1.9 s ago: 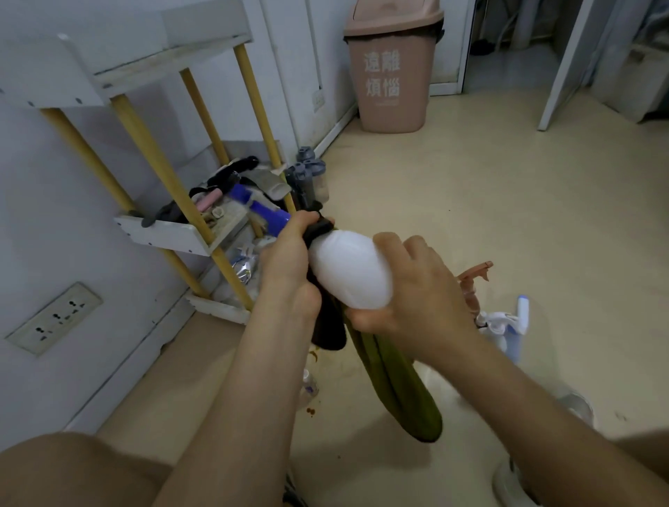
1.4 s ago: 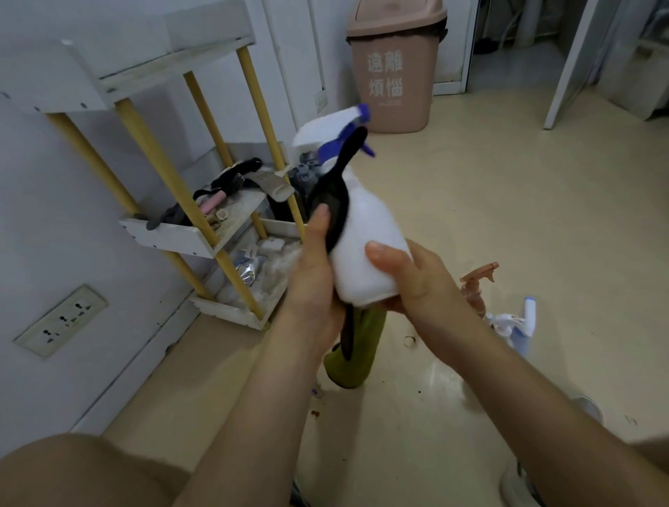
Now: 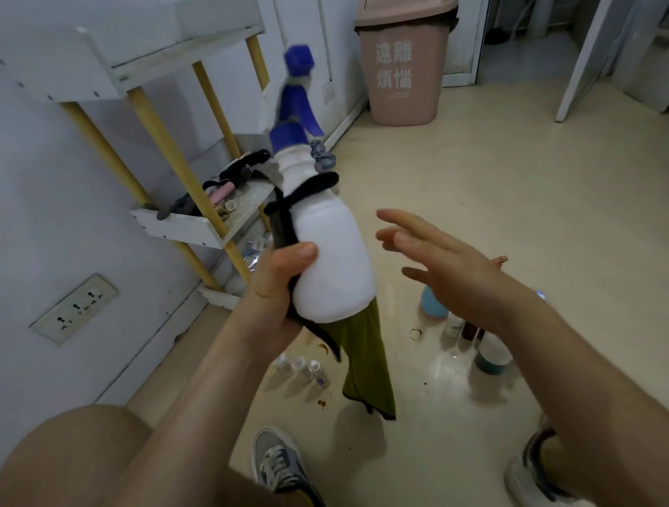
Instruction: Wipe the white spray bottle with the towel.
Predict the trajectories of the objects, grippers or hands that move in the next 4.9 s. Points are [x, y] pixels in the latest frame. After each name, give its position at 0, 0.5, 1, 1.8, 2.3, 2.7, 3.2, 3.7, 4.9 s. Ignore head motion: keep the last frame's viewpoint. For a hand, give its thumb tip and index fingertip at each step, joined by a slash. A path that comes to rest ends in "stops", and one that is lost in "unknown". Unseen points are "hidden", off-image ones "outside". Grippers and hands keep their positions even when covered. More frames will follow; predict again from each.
white spray bottle with blue trigger: [324, 235] [281, 235] [318, 232] [340, 214] [385, 225] [354, 231] [411, 248] [407, 288] [467, 358]
green and dark grey towel: [353, 340] [376, 322] [358, 328] [378, 304] [383, 329] [412, 326] [388, 301] [391, 330] [374, 281]
left hand: [331, 257]/[342, 223] [276, 244]/[317, 219] [333, 233]/[306, 198] [317, 171]/[334, 179] [425, 264]/[346, 201] [388, 261]/[374, 240] [415, 283]/[388, 243] [428, 294]/[416, 264] [371, 256]/[382, 211]
right hand: [384, 244]/[369, 218] [364, 274]/[363, 284] [354, 249]/[345, 218] [361, 239]/[370, 192] [419, 224]/[365, 235] [421, 232]/[405, 214] [417, 211]/[406, 217] [383, 218]/[386, 234] [374, 280]/[384, 280]

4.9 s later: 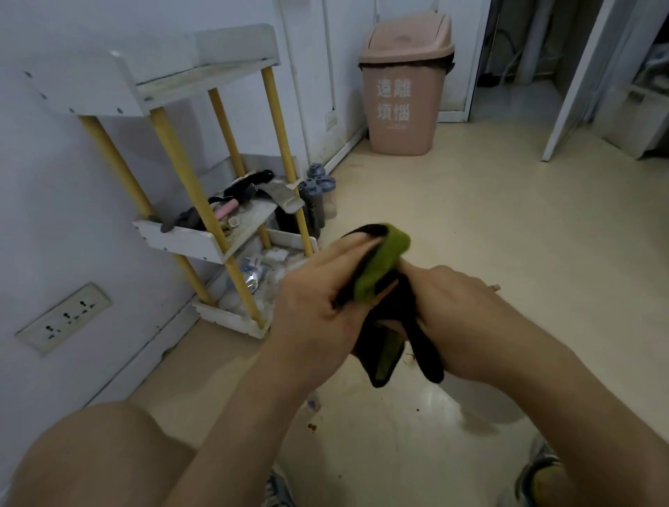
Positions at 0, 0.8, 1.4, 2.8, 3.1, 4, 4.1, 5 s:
white spray bottle with blue trigger: [470, 382] [441, 341] [468, 404] [510, 308] [494, 311] [439, 386] [451, 373] [457, 382]
green and dark grey towel: [385, 303] [319, 266] [387, 340] [348, 341] [350, 335] [358, 345] [355, 337] [369, 358]
left hand: [382, 280]/[395, 239] [269, 205]/[291, 193] [372, 290]/[375, 249] [349, 247]/[366, 265] [346, 232]/[347, 269] [345, 278]/[358, 268] [342, 278]/[352, 270] [377, 276]/[382, 258]
right hand: [383, 302]/[392, 302] [370, 311]/[364, 267] [390, 294]/[411, 301] [410, 293]/[410, 261] [395, 285]/[395, 268] [353, 332]/[363, 332] [362, 328]/[367, 319] [362, 330]/[368, 322]

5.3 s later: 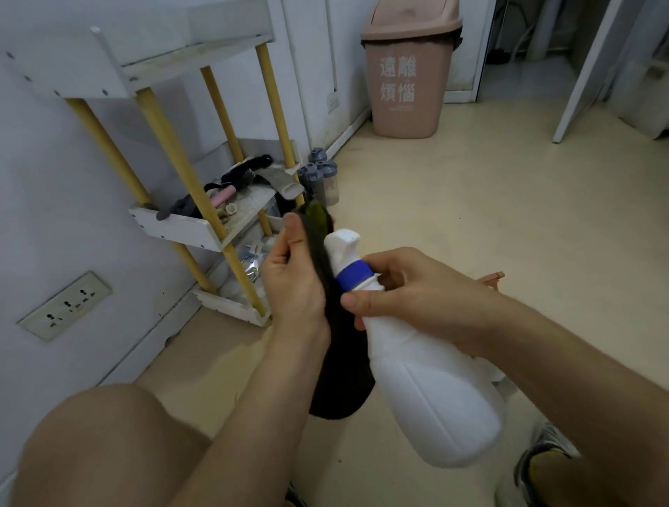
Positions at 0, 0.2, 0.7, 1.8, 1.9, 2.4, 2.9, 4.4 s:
white spray bottle with blue trigger: [418, 366] [418, 287] [416, 236] [413, 217] [408, 221] [399, 268] [433, 234] [394, 234]
green and dark grey towel: [337, 335] [316, 300] [383, 358] [392, 309] [392, 313] [366, 397] [390, 292] [396, 342]
left hand: [300, 213]/[337, 222] [236, 190]/[288, 178] [376, 221]/[377, 188] [422, 275]/[382, 202] [418, 270]/[386, 218] [352, 230]/[351, 240] [407, 256]/[417, 228] [393, 235]/[405, 254]
right hand: [339, 301]/[340, 294] [372, 214]/[359, 204] [426, 137]/[422, 150] [420, 143]/[408, 169] [414, 138]/[403, 165] [420, 144]/[407, 183] [424, 163]/[425, 179] [398, 202]/[365, 228]

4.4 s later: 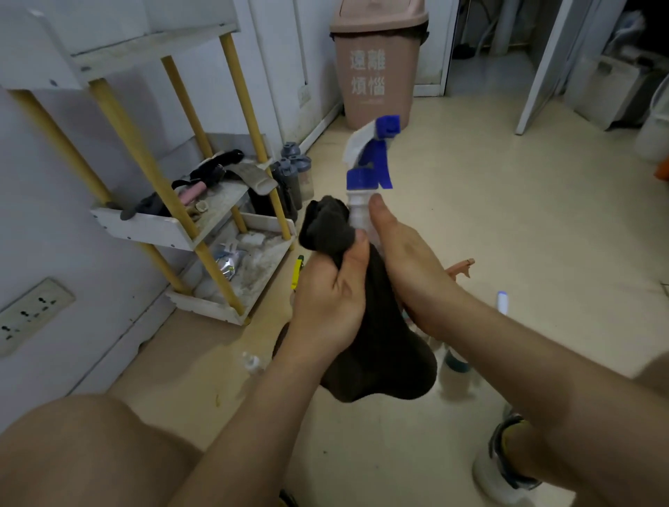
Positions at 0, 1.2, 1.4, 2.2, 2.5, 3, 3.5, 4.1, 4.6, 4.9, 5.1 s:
white spray bottle with blue trigger: [366, 225] [386, 333] [389, 334] [414, 356] [420, 329] [394, 332] [393, 274] [369, 256] [364, 299] [389, 259] [389, 289]
green and dark grey towel: [371, 329] [302, 320] [318, 336] [333, 324] [323, 300] [326, 308] [355, 362] [398, 392] [348, 377] [329, 330] [370, 396]
left hand: [364, 226]/[377, 244] [312, 176]/[328, 211] [282, 198]/[304, 222] [333, 249]/[346, 220] [258, 206]/[298, 204] [286, 218]/[320, 217] [364, 265]/[378, 273] [333, 253]/[375, 260] [329, 231]/[353, 256] [272, 217]/[300, 216] [362, 212]/[378, 233]
right hand: [369, 193]/[337, 220] [332, 276]/[330, 292] [336, 289]/[340, 304] [356, 292]/[371, 296] [366, 268]/[385, 284] [346, 274]/[354, 298] [389, 215]/[386, 240] [377, 192]/[375, 226] [342, 239]/[337, 265] [375, 196]/[369, 223] [393, 200]/[376, 232]

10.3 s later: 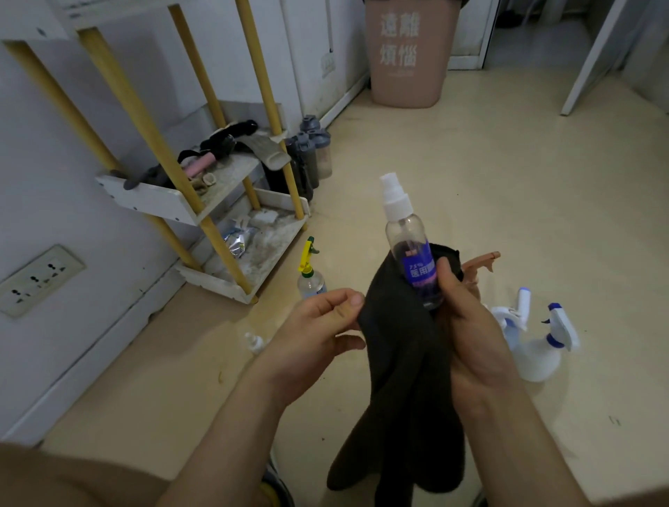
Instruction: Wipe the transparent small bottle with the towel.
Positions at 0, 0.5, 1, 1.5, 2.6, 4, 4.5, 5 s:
green and dark grey towel: [408, 371] [380, 324] [342, 350] [332, 324] [337, 358] [318, 351] [333, 389] [309, 348]
small transparent bottle with purple label: [412, 247] [388, 259] [343, 281] [340, 252] [362, 265] [360, 275] [342, 310] [341, 304]
left hand: [370, 294]/[383, 309] [328, 303]/[360, 272] [318, 267]/[333, 262] [347, 272]/[350, 257] [326, 287]/[333, 260] [325, 275]/[329, 240] [334, 274]/[333, 273] [316, 269]/[331, 276]
right hand: [440, 265]/[410, 260] [416, 282]/[416, 255] [373, 294]/[344, 286] [340, 311]/[327, 286] [353, 293]/[340, 262] [340, 303]/[349, 271] [319, 372]/[303, 322] [306, 350]/[312, 327]

